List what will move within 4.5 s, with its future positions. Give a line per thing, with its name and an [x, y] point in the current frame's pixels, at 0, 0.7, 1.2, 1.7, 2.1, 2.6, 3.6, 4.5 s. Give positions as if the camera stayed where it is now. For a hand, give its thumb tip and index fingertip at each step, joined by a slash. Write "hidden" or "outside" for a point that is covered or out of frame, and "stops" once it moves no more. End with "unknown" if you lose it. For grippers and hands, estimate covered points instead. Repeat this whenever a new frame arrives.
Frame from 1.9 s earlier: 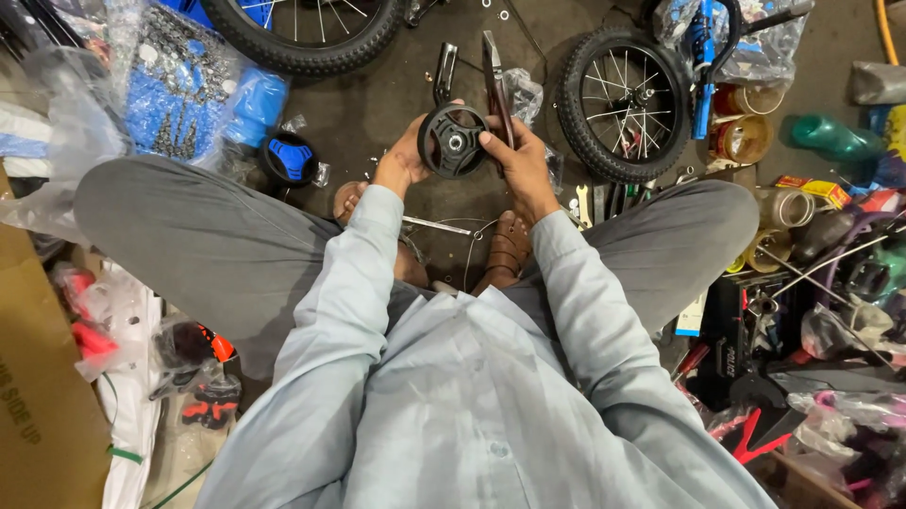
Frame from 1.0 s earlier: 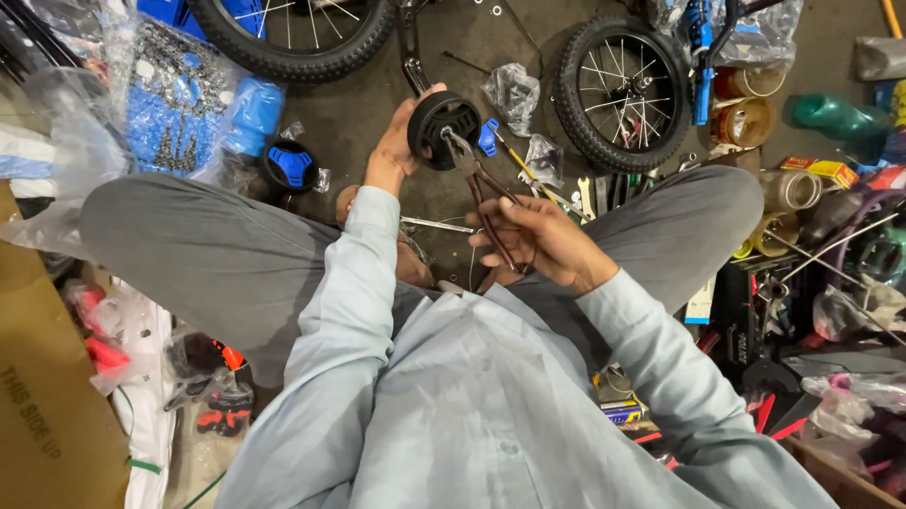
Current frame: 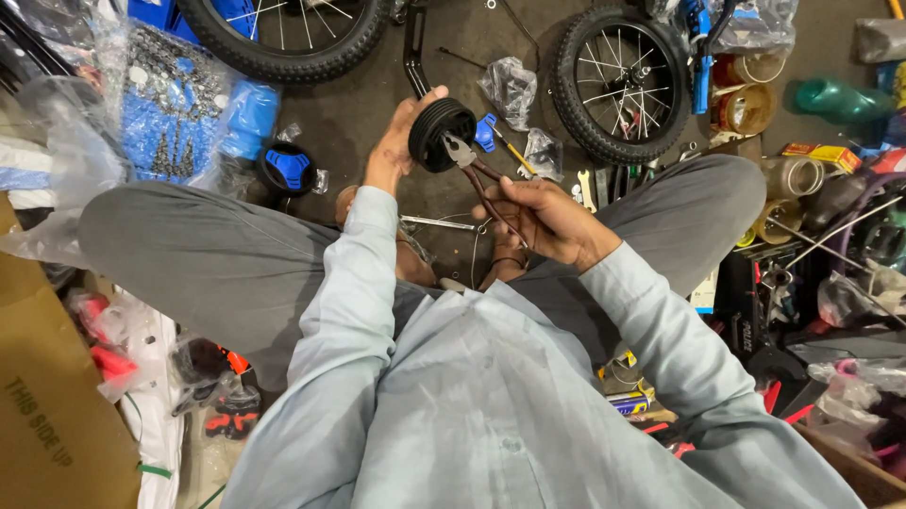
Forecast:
black training wheel with metal bracket: [442, 134] [451, 138] [446, 137] [421, 109] [408, 83] [438, 114] [466, 114] [481, 118]
pliers with dark red handles: [483, 184] [490, 182] [485, 177] [513, 177] [493, 163] stops
blue three-pronged hub cap: [484, 133] [484, 133] [484, 133] [484, 133] [484, 133] [487, 111] [551, 1] [478, 86]
left hand: [441, 88]/[440, 120] [451, 96]/[446, 119] [443, 89]/[435, 121] [407, 70]/[424, 82] [387, 42]/[407, 48] [421, 87]/[443, 89] [453, 73]/[479, 87] [469, 69]/[492, 95]
right hand: [509, 178]/[488, 197] [491, 202]/[505, 203] [487, 203]/[503, 192] [522, 198]/[525, 195] [480, 187]/[486, 170] [468, 153]/[467, 130] [530, 80]/[545, 29] [494, 146]/[483, 106]

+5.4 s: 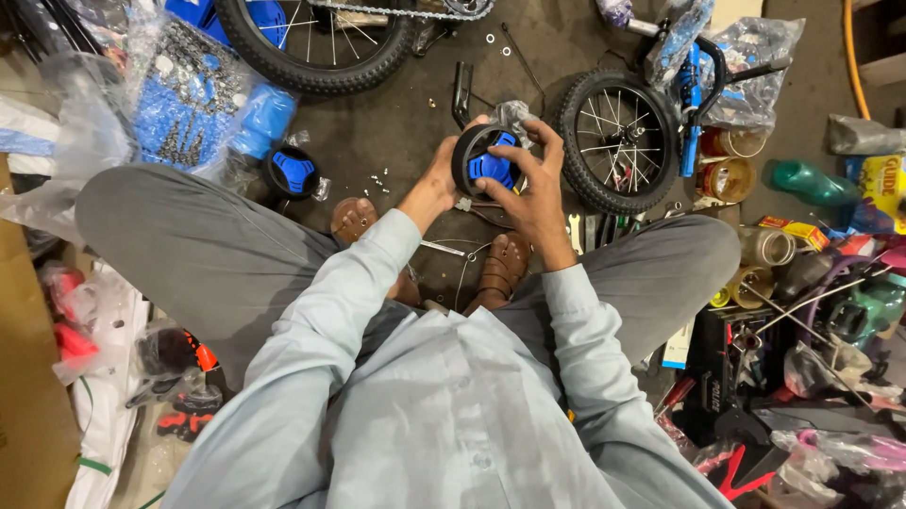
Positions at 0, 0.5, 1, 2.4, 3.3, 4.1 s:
black training wheel with metal bracket: [484, 161] [489, 166] [505, 147] [488, 168] [481, 148] [478, 172]
blue three-pronged hub cap: [493, 164] [496, 167] [515, 148] [498, 172] [488, 150] [487, 183]
left hand: [481, 117]/[502, 139] [474, 117]/[498, 145] [488, 143]/[486, 143] [476, 170]/[476, 155] [480, 177]/[468, 159] [476, 166]/[466, 146]
right hand: [481, 183]/[495, 150] [480, 182]/[498, 150] [491, 166]/[513, 132] [508, 153]/[502, 141] [514, 149]/[512, 121] [487, 162]/[484, 139]

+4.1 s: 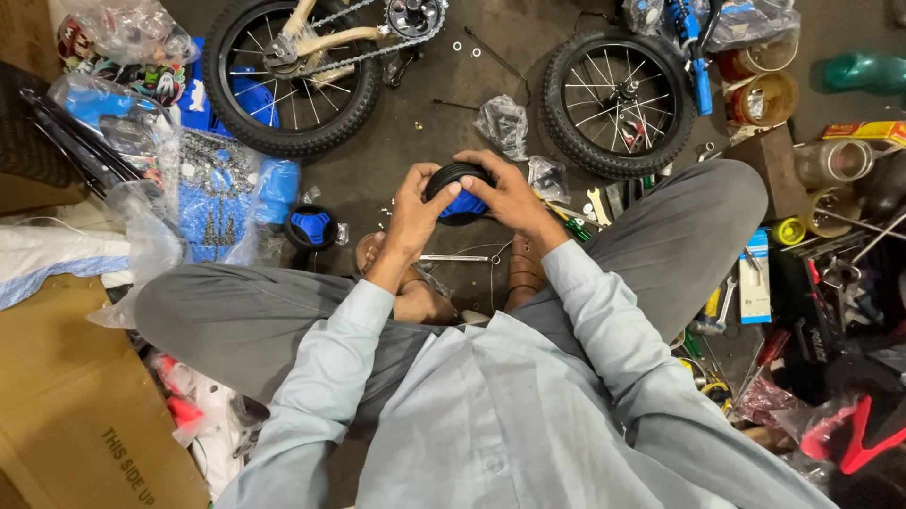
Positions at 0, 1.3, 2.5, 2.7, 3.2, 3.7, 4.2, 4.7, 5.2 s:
black training wheel with metal bracket: [460, 192] [482, 140] [438, 138] [332, 166] [286, 249] [329, 259] [350, 253] stops
blue three-pronged hub cap: [463, 204] [489, 136] [446, 133] [339, 160] [293, 248] [332, 259] [351, 254] stops
pair of silver metal mounting clips: hidden hidden [440, 177] [440, 177] [440, 177] [437, 157] [447, 97] [365, 179] [359, 199]
left hand: [457, 187]/[445, 170] [470, 210]/[464, 169] [402, 177]/[395, 166] [316, 208]/[306, 203] [278, 280]/[262, 268] [268, 267]/[266, 272] [395, 144]/[414, 143] [244, 134]/[246, 131] [214, 177]/[205, 167]
right hand: [463, 182]/[457, 160] [508, 148]/[490, 154] [465, 163]/[472, 144] [460, 201]/[470, 184] [443, 186]/[453, 153] [438, 163]/[443, 148] [465, 96]/[442, 85] [369, 188]/[364, 170] [349, 212]/[347, 198]

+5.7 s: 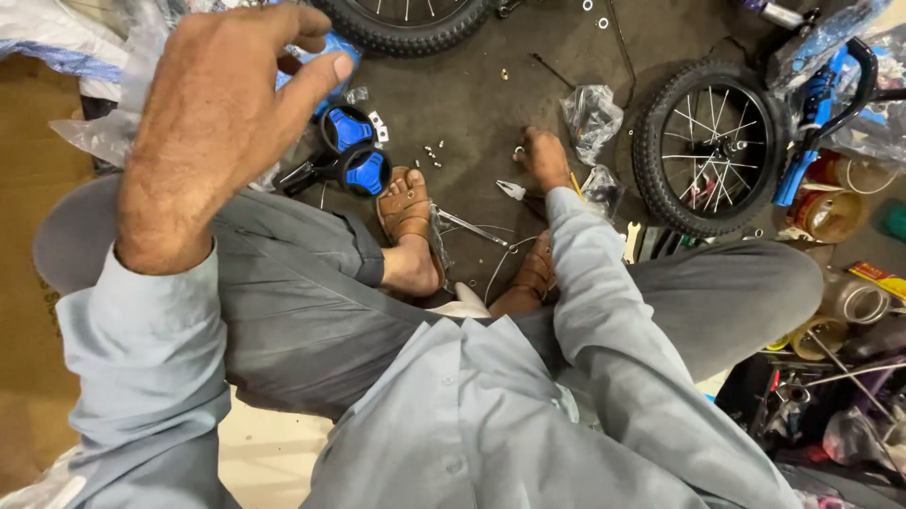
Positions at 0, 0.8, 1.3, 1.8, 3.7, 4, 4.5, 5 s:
small silver washer: [518, 153] [419, 147] stops
small crumpled clear plastic bag: [592, 120] [592, 120] [592, 120] [624, 98] [632, 229] [637, 228] [645, 226] [645, 226]
left hand: [340, 61]/[317, 26] [358, 73]/[336, 32] [477, 82]/[454, 24] [535, 93]/[510, 46] outside [233, 201]/[242, 195] [254, 155]/[239, 141] [282, 140]/[267, 110]
right hand: [516, 157]/[523, 141] [414, 148]/[417, 134] [555, 115]/[592, 89] [600, 120]/[649, 80] [540, 226]/[549, 214] [545, 223]/[554, 223] [525, 234]/[533, 228] [526, 229]/[534, 217]

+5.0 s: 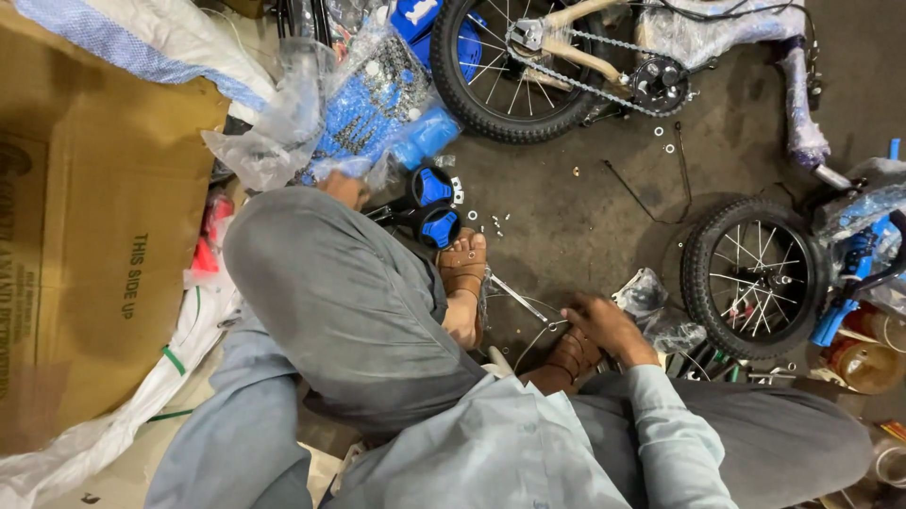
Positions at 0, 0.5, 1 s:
large empty clear plastic bag: [276, 127] [282, 110] [357, 119]
left hand: [367, 186]/[362, 159] [306, 139]/[287, 99] [250, 50]/[246, 58]
right hand: [563, 313]/[572, 303] [562, 313]/[573, 303] [571, 294]/[574, 280]

